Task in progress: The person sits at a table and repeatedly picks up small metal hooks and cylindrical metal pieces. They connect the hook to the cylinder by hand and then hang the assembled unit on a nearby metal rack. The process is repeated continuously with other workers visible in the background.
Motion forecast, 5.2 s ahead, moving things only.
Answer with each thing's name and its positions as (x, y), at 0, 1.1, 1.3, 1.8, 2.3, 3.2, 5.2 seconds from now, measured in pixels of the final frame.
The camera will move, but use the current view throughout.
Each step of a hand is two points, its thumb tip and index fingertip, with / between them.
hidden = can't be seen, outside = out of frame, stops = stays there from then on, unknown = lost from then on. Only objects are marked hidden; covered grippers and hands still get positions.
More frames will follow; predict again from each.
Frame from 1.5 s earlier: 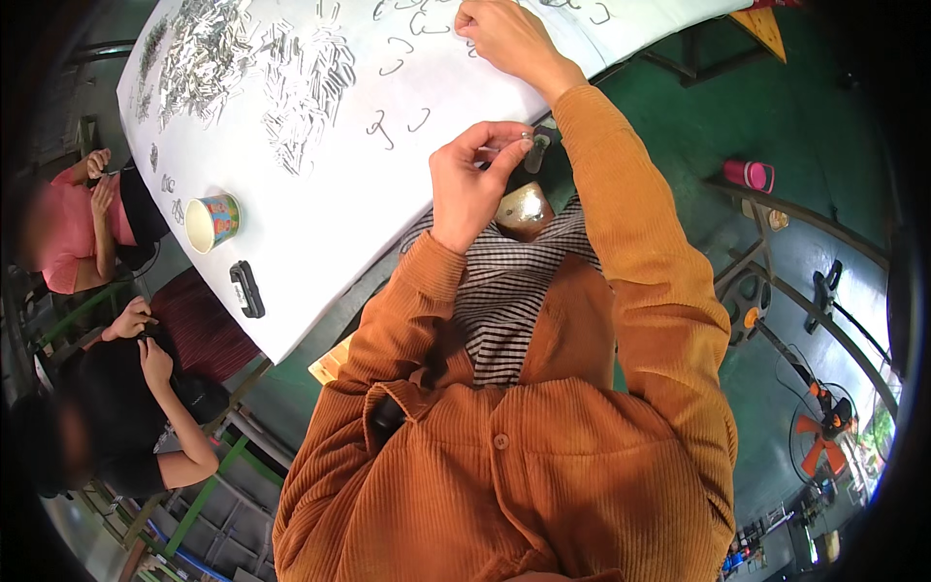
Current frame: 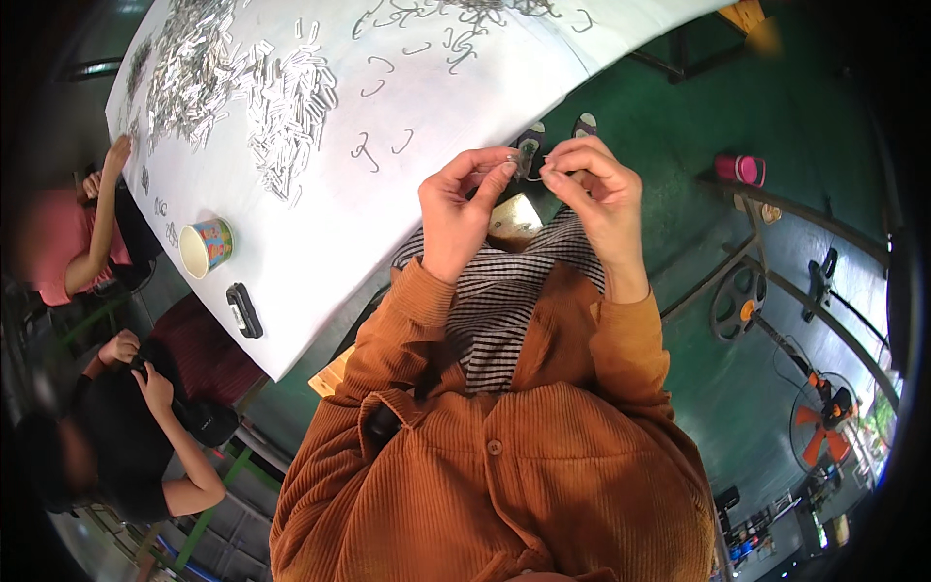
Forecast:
shiny oblong metal link: hidden hidden (297, 193) (315, 193) (506, 138) hidden hidden
left hand: (511, 168)/(510, 155) (297, 201)/(295, 192) (301, 196)/(299, 188) (315, 203)/(310, 194) (505, 142)/(497, 132) (526, 170)/(523, 159) (518, 172)/(515, 163)
right hand: (544, 173)/(549, 171) (536, 174)/(539, 173) (535, 164)/(539, 164) (531, 159)/(538, 159) (525, 170)/(529, 167) (496, 95)/(486, 85) (533, 172)/(541, 171)

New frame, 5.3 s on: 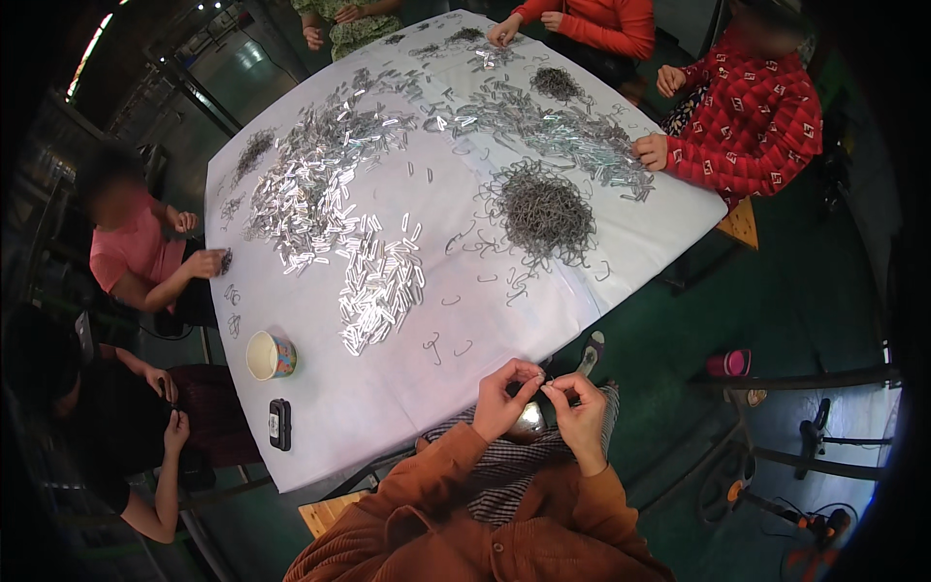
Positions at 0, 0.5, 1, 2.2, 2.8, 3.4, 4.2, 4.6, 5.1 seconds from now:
shiny oblong metal link: hidden hidden (371, 328) hidden (530, 368) hidden hidden hidden hidden
curved wire hook: hidden hidden hidden hidden hidden hidden (487, 237) (472, 245) (515, 296)
left hand: (538, 381)/(537, 374) (545, 389)/(545, 376) (375, 334)/(378, 327) (373, 314)/(366, 310) (528, 375)/(530, 363) (533, 390)/(536, 380) (539, 392)/(542, 385) (535, 393)/(536, 381) (535, 373)/(538, 367)
right hand: (548, 386)/(554, 386) (560, 382)/(565, 385) (562, 384)/(567, 385) (525, 384)/(531, 382) (538, 388)/(545, 386) (552, 387)/(551, 373) (491, 229)/(491, 229) (477, 248)/(484, 243) (533, 259)/(534, 257)

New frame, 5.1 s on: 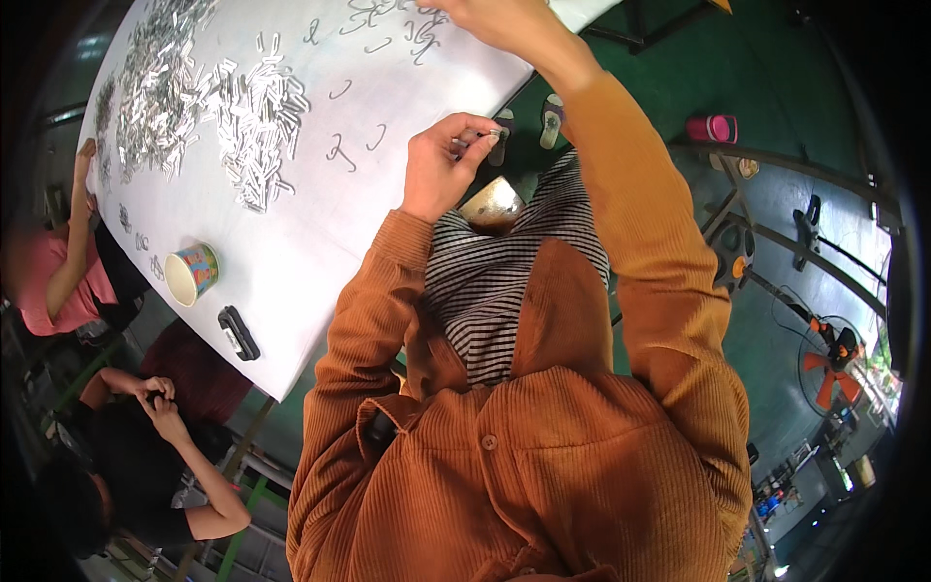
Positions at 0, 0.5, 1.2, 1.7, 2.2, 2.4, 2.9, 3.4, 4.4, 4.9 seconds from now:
long chain of metal links and hooks: (496, 132) (503, 136) (532, 128) (516, 141) (781, 173) (881, 318) (823, 473) (741, 514) (718, 523) (717, 496)
curved wire hook: (431, 55) (535, 118) (537, 117) hidden hidden hidden hidden hidden hidden hidden
left hand: (490, 142)/(491, 133) (499, 138)/(485, 102) (529, 141)/(525, 100) (287, 181)/(286, 166) (521, 70)/(538, 60) (557, 76)/(595, 38) (509, 58)/(566, 18) (508, 46)/(557, 4) (493, 41)/(541, 3) (502, 40)/(549, 5)
right hand: outside (532, 125)/(534, 121) (541, 122)/(543, 115) (542, 140)/(548, 137) unknown

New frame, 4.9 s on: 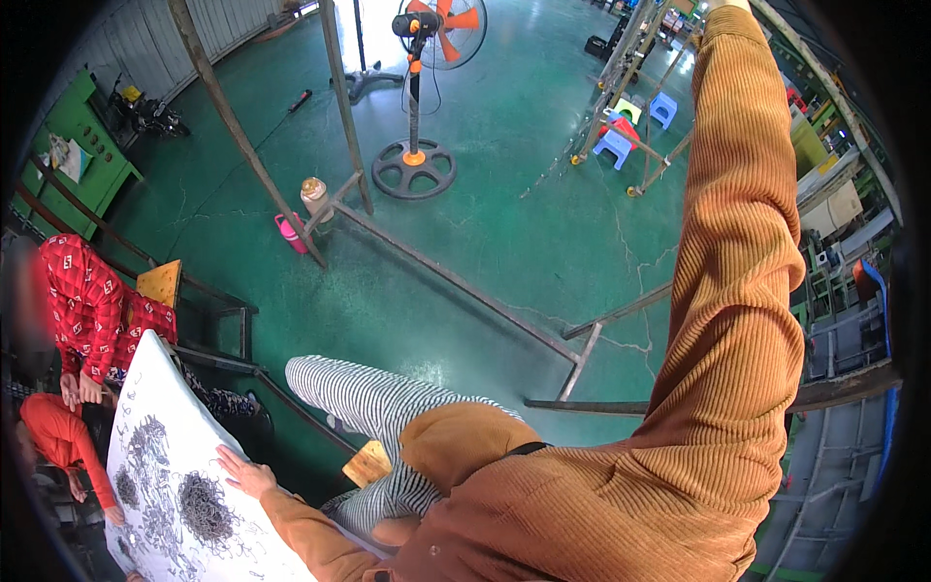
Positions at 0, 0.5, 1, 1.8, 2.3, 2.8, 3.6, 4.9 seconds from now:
long chain of metal links and hooks: (589, 124) (592, 132) (616, 79) (608, 132) (603, 131) (606, 128) hidden hidden
short chain of metal links: hidden hidden hidden hidden hidden hidden (275, 506) (315, 536)
left hand: (253, 471)/(219, 445) (251, 474)/(217, 449) (256, 478)/(223, 450) (251, 481)/(219, 457) (250, 482)/(219, 458) (253, 481)/(220, 457) outside (308, 545)/(302, 542)
right hand: outside outside outside (564, 203)/(568, 204) (541, 205)/(542, 204) (548, 208)/(549, 209) (279, 496)/(271, 498) (309, 530)/(305, 524)

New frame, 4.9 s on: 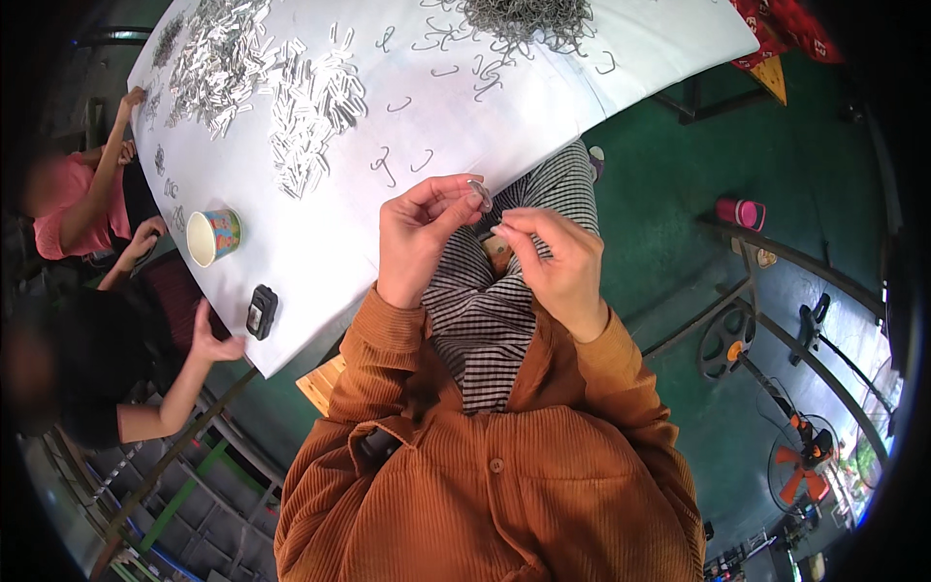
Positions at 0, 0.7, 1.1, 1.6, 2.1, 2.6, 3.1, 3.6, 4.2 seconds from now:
short chain of metal links: (493, 230) (493, 217) (489, 212) (497, 221) (501, 211) (504, 213) (510, 216) (520, 219) (521, 227)
curved wire hook: hidden hidden hidden hidden hidden (488, 74) (538, 235) (527, 215) hidden
left hand: (473, 199)/(475, 182) (483, 209)/(482, 195) (483, 220)/(480, 204) (486, 231)/(488, 219) (494, 221)/(499, 209) (500, 225)/(503, 212) (508, 222)/(508, 209) (511, 230)/(511, 213) (517, 245)/(510, 183)
right hand: (506, 225)/(517, 223) (502, 221)/(513, 220) (497, 223)/(506, 221) (507, 101)/(506, 90) (497, 90)/(492, 89) (497, 104)/(495, 99) (547, 239)/(546, 230) (526, 226)/(528, 215) (533, 233)/(534, 226)

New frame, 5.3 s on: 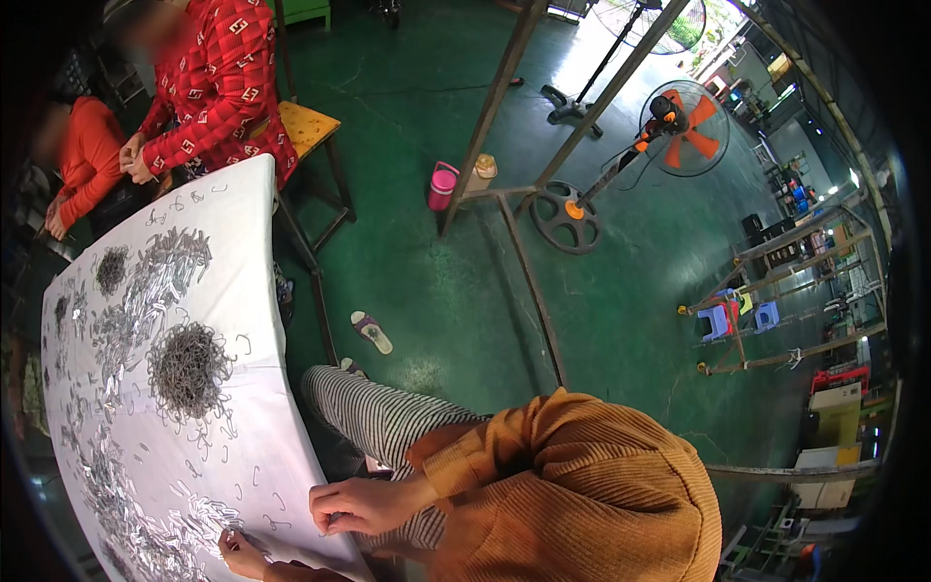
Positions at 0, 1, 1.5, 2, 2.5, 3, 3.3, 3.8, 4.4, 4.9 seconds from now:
short chain of metal links: hidden (301, 507) (317, 510) (334, 512) (340, 508) (341, 506) (342, 509) (344, 512) stops
curved wire hook: hidden hidden hidden (209, 479) (209, 479) (209, 479) (227, 453) hidden hidden hidden
left hand: (232, 535)/(221, 531) (294, 515)/(272, 502) (300, 513)/(290, 504) (335, 515)/(325, 510) (344, 511)/(333, 506) (344, 510)/(334, 507) (346, 513)/(337, 511) (351, 516)/(338, 511) stops
right hand: (334, 536)/(332, 530) (319, 518)/(319, 511) (324, 503)/(323, 497) (332, 500)/(327, 492) (344, 556)/(452, 498) (233, 474)/(273, 498) (249, 448)/(231, 441) (249, 436)/(245, 437) (259, 464)/(239, 462) (246, 399)/(246, 396)

